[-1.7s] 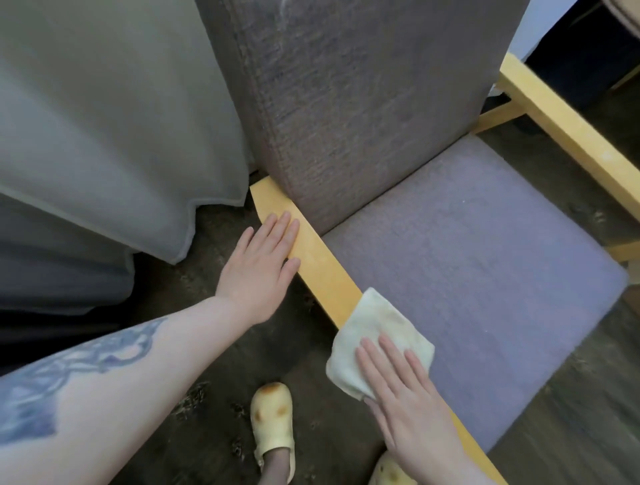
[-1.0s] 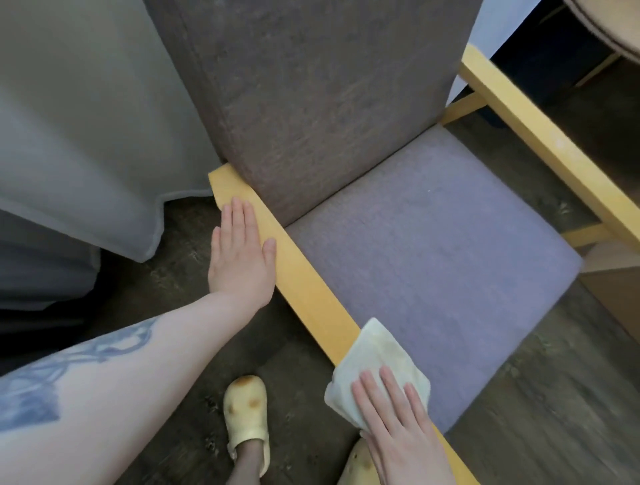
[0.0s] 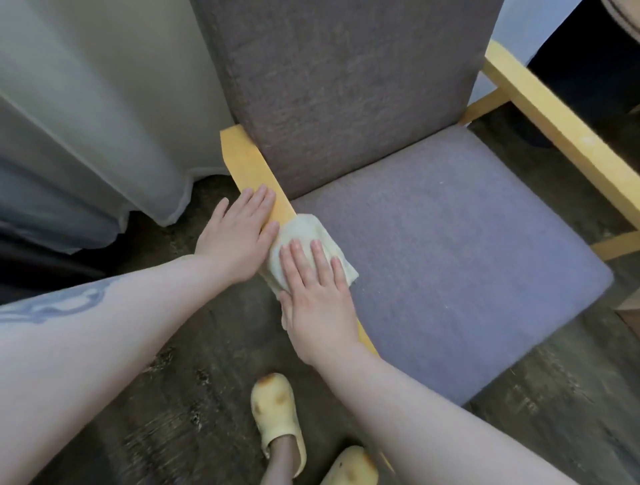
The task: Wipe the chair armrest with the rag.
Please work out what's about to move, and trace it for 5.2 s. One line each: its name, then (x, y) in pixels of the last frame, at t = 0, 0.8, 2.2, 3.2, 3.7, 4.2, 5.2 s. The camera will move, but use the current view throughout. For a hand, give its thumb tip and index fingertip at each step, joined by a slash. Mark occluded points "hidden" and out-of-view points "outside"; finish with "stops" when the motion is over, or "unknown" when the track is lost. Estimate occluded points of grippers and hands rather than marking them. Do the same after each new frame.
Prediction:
pale folded cleaning rag: (308, 260) (288, 212) outside (565, 122) (584, 147) (576, 136) (572, 132)
left hand: (273, 217)/(269, 185) (258, 182)/(259, 152) (522, 211)/(485, 173) (535, 222)/(482, 175) (512, 222)/(476, 196) (509, 217)/(475, 195) (499, 217)/(481, 192)
right hand: (286, 287)/(291, 241) (274, 255)/(272, 210) outside (552, 132)/(565, 104) (580, 166)/(577, 142) (574, 160)/(575, 126) (557, 142)/(580, 113)

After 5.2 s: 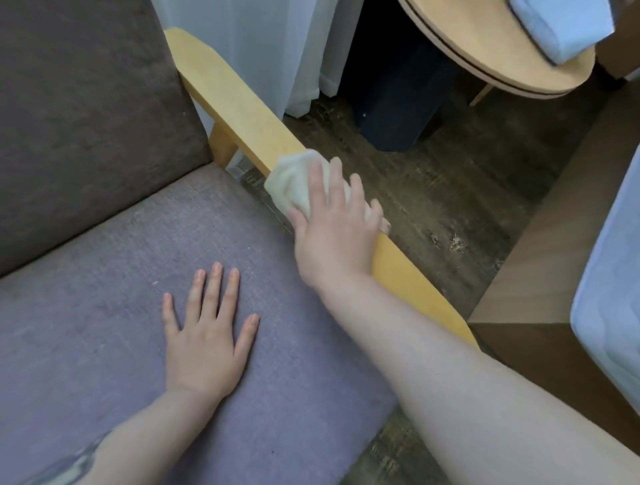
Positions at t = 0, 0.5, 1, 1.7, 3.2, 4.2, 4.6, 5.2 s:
pale folded cleaning rag: (315, 190) (416, 299) (389, 271) (388, 275) (307, 196) (246, 123) (424, 318) (420, 314)
right hand: (298, 208)/(321, 161) (395, 321)/(422, 285) (385, 322)/(370, 274) (384, 308)/(389, 264) (304, 226)/(301, 182) (242, 152)/(240, 92) (418, 348)/(422, 298) (411, 336)/(409, 292)

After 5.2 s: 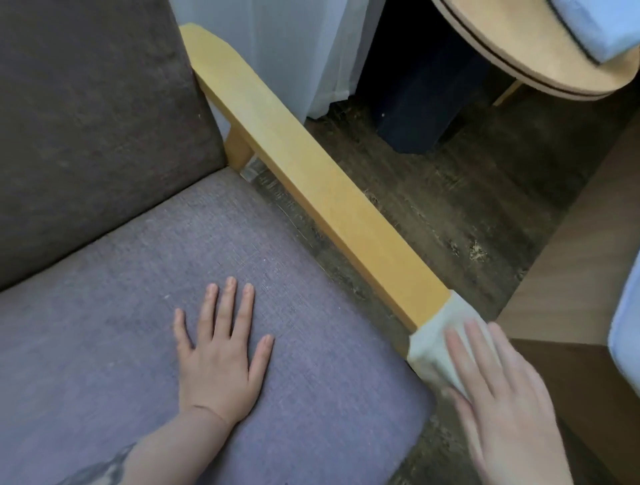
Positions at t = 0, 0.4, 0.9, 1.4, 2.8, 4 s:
pale folded cleaning rag: (455, 345) (226, 89) (330, 202) (426, 322) (308, 168) hidden
left hand: (266, 333)/(245, 292) (266, 333)/(247, 295) (270, 340)/(251, 297) (268, 331)/(248, 299) (218, 358)/(220, 316) unknown
right hand: (445, 370)/(442, 320) (220, 111)/(206, 45) (312, 223)/(306, 170) (420, 352)/(421, 297) (297, 194)/(263, 156) unknown

